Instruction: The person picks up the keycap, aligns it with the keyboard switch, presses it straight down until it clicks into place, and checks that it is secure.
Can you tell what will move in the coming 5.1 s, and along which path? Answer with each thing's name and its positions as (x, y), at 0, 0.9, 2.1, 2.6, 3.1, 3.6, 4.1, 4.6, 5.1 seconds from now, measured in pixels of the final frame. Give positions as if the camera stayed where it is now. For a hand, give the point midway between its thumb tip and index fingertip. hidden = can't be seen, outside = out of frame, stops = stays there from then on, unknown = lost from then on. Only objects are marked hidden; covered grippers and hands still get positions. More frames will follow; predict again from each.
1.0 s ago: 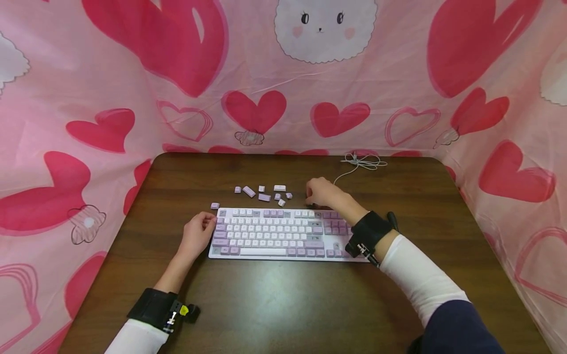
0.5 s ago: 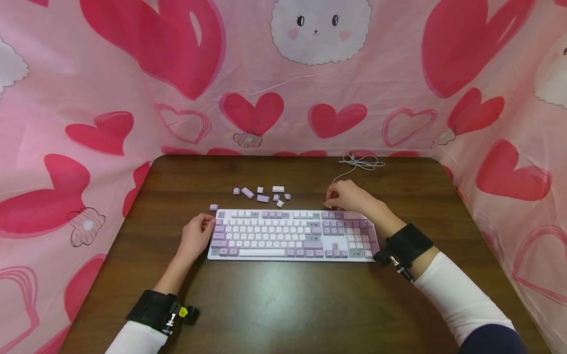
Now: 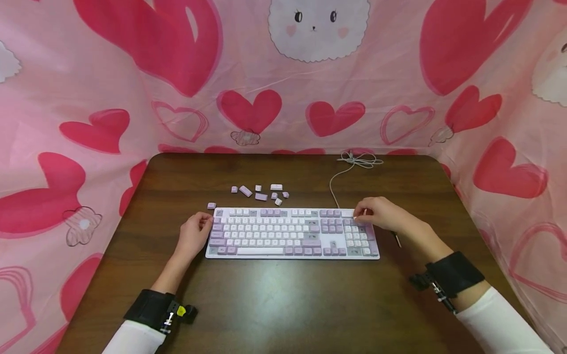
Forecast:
small white keycap: (355, 218) (360, 228) (361, 228) (361, 228) (359, 228) (361, 228) (362, 228) (361, 228) hidden
right hand: (356, 221) (363, 232) (363, 233) (362, 232) (360, 233) (362, 232) (363, 233) (364, 233) (344, 220)

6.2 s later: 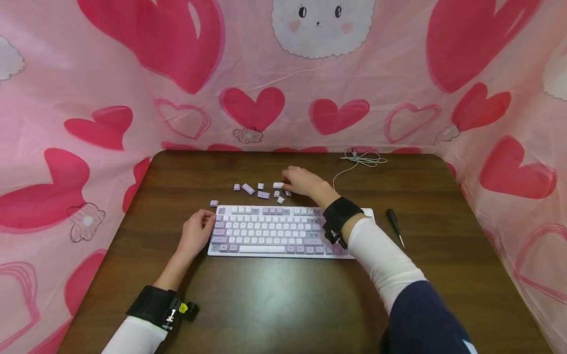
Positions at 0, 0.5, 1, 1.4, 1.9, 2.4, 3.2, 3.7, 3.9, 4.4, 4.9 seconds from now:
wide white keycap: (278, 185) (281, 186) (293, 189) (318, 201) (345, 221) (359, 247) (357, 249) hidden hidden hidden hidden
right hand: (283, 186) (283, 188) (294, 192) (319, 203) (349, 224) (362, 251) (361, 254) (359, 253) (357, 252) (360, 255) (343, 231)

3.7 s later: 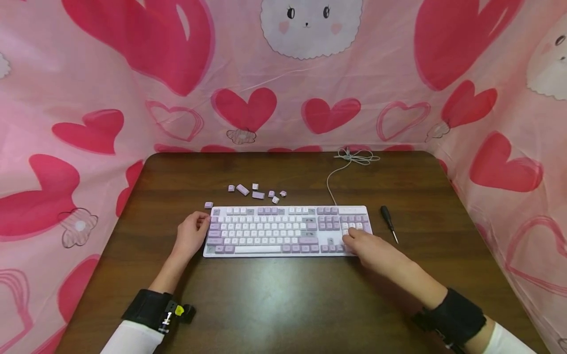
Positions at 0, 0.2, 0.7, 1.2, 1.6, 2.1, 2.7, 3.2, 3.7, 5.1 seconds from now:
small purple keycap: (283, 193) (283, 193) (283, 193) (283, 193) (283, 193) (283, 193) (285, 194) (287, 196) (286, 197) (330, 233)
right hand: (353, 250) (351, 249) (353, 252) (337, 230) (313, 212) (287, 199) (282, 198) (287, 197) (285, 201) (333, 236)

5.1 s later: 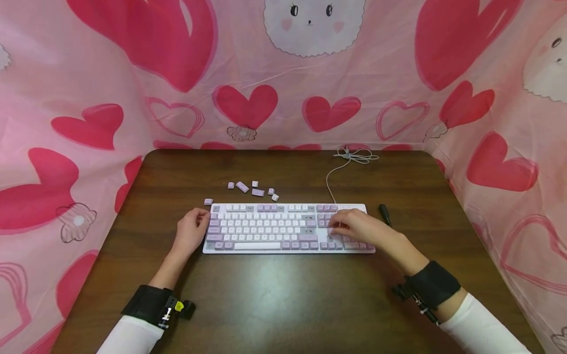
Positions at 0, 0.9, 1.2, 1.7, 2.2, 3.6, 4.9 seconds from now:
right hand: (332, 233) (328, 242) (329, 241) (328, 240) (328, 240) (289, 203) (269, 191)

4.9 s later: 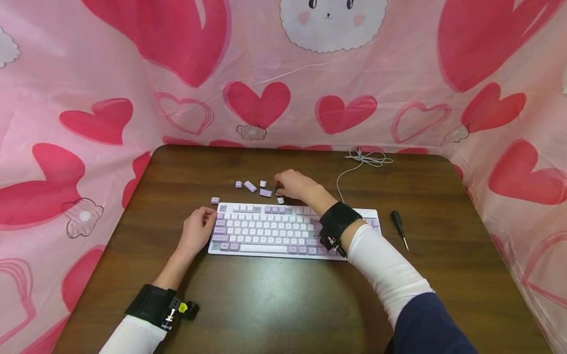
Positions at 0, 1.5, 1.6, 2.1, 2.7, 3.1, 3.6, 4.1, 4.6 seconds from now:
small white keycap: (280, 200) hidden hidden (311, 203) (319, 209) stops
right hand: (277, 192) (287, 201) (288, 202) (308, 206) (319, 213) (319, 215) (319, 216) (320, 215) (326, 213)

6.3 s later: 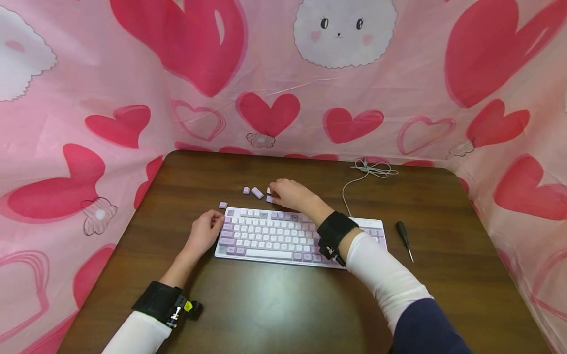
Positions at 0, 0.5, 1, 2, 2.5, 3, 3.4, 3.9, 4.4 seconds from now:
wide purple keycap: (271, 199) (270, 199) (270, 198) (320, 223) stops
right hand: (272, 199) (268, 199) (269, 200) (320, 226) (321, 227) stops

